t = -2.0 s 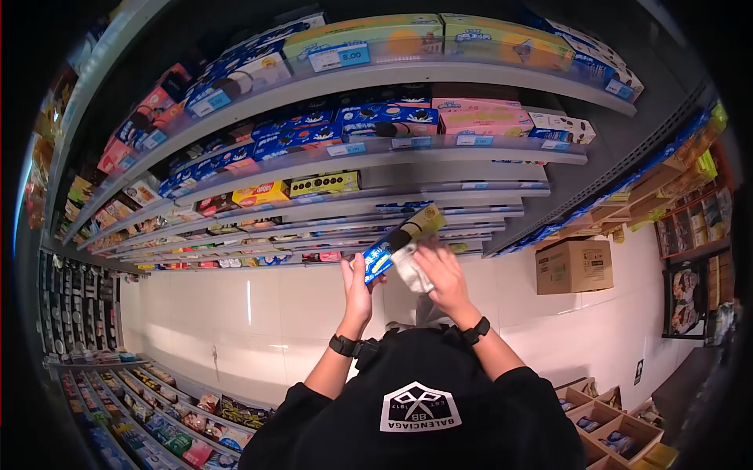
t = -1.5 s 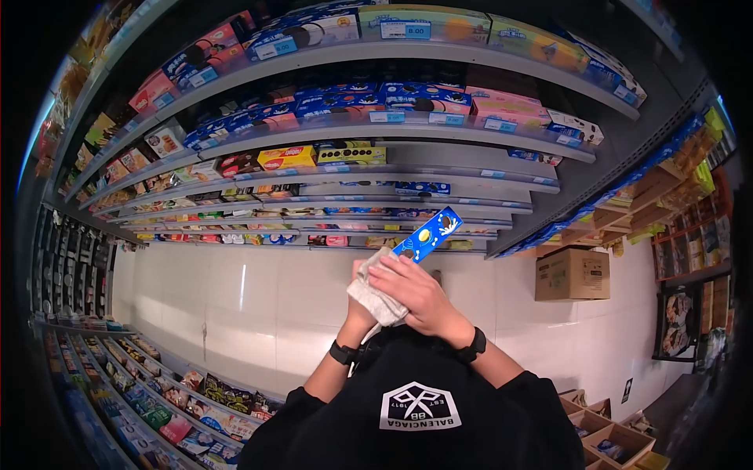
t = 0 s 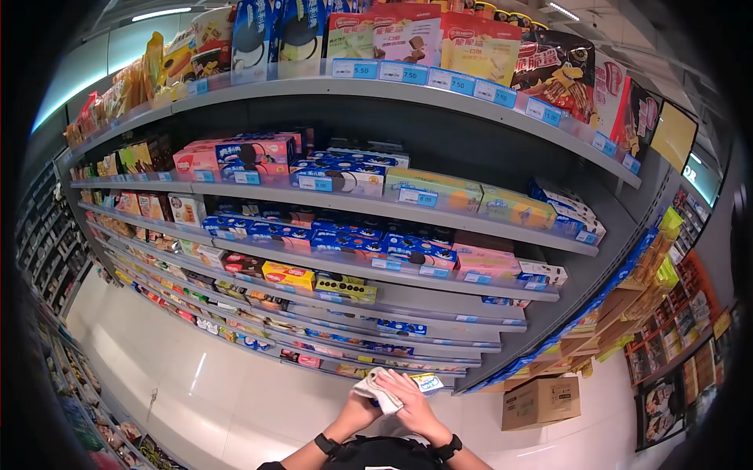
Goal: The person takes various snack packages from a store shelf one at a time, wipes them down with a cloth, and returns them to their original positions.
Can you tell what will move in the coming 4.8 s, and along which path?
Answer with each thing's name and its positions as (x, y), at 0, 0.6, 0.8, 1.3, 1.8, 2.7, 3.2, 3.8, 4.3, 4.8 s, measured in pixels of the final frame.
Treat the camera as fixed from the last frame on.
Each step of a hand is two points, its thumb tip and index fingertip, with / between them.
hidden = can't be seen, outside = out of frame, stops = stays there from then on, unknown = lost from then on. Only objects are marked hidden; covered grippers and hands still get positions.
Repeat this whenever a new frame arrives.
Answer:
blue and yellow Oreo box: (406, 385) (408, 389) (400, 385) (379, 380) (379, 386) (421, 361) (455, 325) (470, 293) (453, 295) (450, 293)
light gray cloth: (376, 391) (448, 370) (453, 368) (416, 371) (395, 381) (453, 366) (429, 348) (486, 308) (464, 314) (462, 314)
left hand: (394, 405)/(385, 377) (393, 407)/(390, 380) (388, 402)/(370, 366) (379, 400)/(364, 383) (381, 404)/(368, 387) (397, 385)/(384, 368) (427, 360)/(415, 342) (438, 320)/(427, 298) (424, 308)/(417, 302) (427, 313)/(418, 304)
right hand: (387, 401)/(375, 382) (446, 375)/(438, 371) (445, 377)/(440, 369) (422, 383)/(419, 362) (406, 393)/(397, 371) (447, 371)/(446, 365) (432, 351)/(429, 334) (478, 312)/(478, 304) (460, 313)/(461, 305) (454, 310)/(457, 304)

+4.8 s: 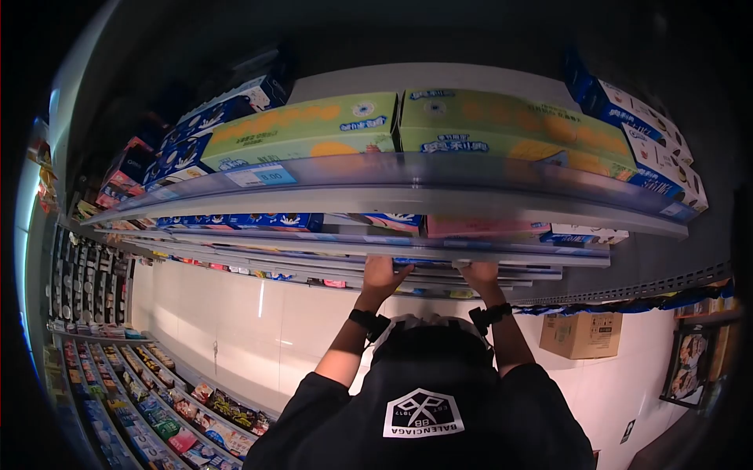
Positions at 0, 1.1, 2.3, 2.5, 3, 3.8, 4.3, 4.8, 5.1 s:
white and blue Oreo Thins box: (665, 176) (665, 176) (693, 175) (712, 222) (485, 351) (380, 443) outside outside outside
light gray cloth: (464, 266) (481, 297) (719, 238) (720, 318) outside (308, 452) outside outside outside
left hand: (412, 268)/(401, 253) (433, 315)/(439, 283) (672, 202)/(678, 134) unknown
right hand: (452, 261)/(458, 249) (484, 299)/(488, 281) (729, 256)/(728, 228) unknown

